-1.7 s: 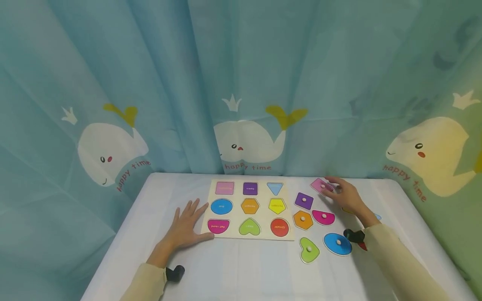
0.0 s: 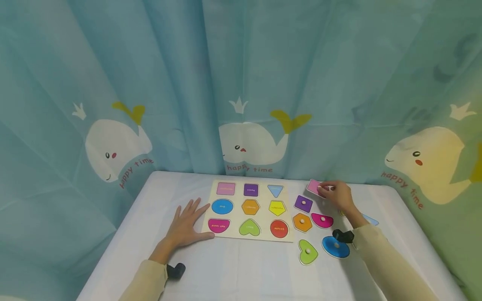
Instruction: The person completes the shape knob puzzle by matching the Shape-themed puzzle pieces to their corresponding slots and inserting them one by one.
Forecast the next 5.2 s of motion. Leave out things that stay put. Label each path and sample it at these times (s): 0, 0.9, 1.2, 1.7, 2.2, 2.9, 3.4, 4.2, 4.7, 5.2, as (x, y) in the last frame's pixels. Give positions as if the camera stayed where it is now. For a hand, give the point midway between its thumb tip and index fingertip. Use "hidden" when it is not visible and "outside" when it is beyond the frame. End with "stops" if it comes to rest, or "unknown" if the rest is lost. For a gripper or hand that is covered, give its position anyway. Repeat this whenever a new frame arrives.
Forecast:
pink rectangle puzzle piece: (317, 188) (266, 183) (248, 183) (227, 187) stops
right hand: (320, 188) (268, 183) (248, 183) (228, 186) (226, 189) (226, 189) (233, 185) (282, 188) (301, 194) (304, 200)

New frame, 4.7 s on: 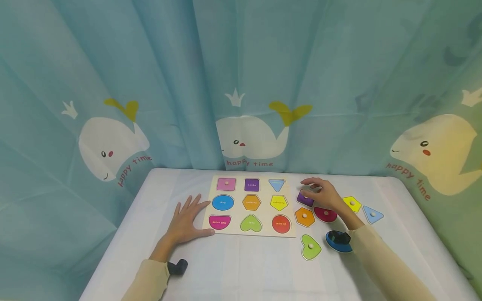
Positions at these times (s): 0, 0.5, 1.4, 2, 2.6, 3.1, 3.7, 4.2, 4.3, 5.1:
purple square puzzle piece: (306, 197) (306, 198) (306, 198) (305, 198) (304, 192) (293, 183) (270, 181) (255, 183) stops
right hand: (302, 189) (306, 195) (306, 198) (306, 197) (305, 192) (294, 183) (270, 180) (255, 183) (254, 183) (252, 185)

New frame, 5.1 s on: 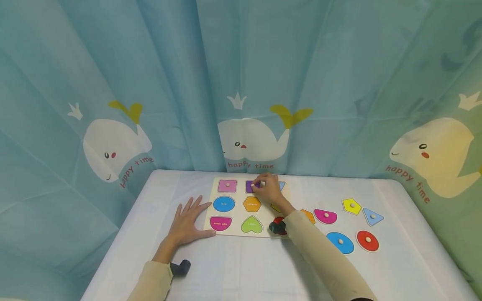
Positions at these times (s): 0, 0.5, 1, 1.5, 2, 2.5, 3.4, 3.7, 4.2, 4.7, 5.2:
right hand: (253, 187) (252, 187) (252, 187) (254, 186) (273, 187) (309, 190) (369, 205) (373, 212) (373, 217) stops

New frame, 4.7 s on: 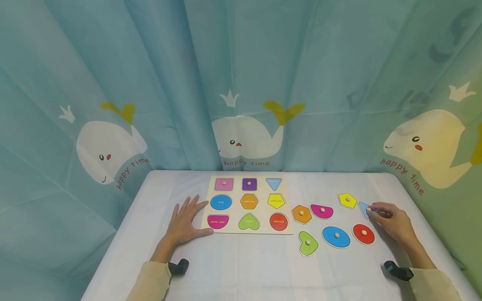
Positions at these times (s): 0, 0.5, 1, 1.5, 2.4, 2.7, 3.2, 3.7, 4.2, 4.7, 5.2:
light blue triangle puzzle piece: (367, 209) (366, 210) (370, 204) (351, 188) (305, 178) (291, 179) (275, 182) stops
right hand: (370, 211) (370, 211) (372, 204) (353, 189) (308, 179) (293, 180) (277, 183) (275, 183) (274, 183) (274, 184) (279, 184)

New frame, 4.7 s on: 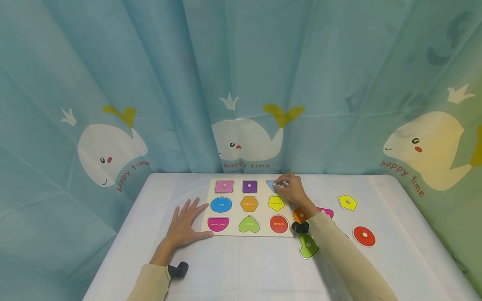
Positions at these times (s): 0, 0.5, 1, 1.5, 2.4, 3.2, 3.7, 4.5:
blue oval puzzle piece: (334, 240) (334, 240) (334, 240) (334, 240) (336, 239) (337, 238) (329, 224) (298, 203)
right hand: (275, 186) (279, 186) (302, 197) (327, 219) (335, 238) (336, 237) (331, 225) (298, 203)

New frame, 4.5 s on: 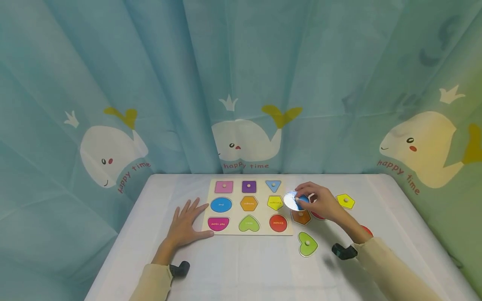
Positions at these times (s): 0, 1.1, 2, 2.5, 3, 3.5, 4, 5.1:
blue oval puzzle piece: (297, 201) (241, 196) (223, 203) stops
right hand: (297, 202) (240, 196) (222, 202) (221, 204) (221, 204) (220, 204) (233, 200) (295, 205)

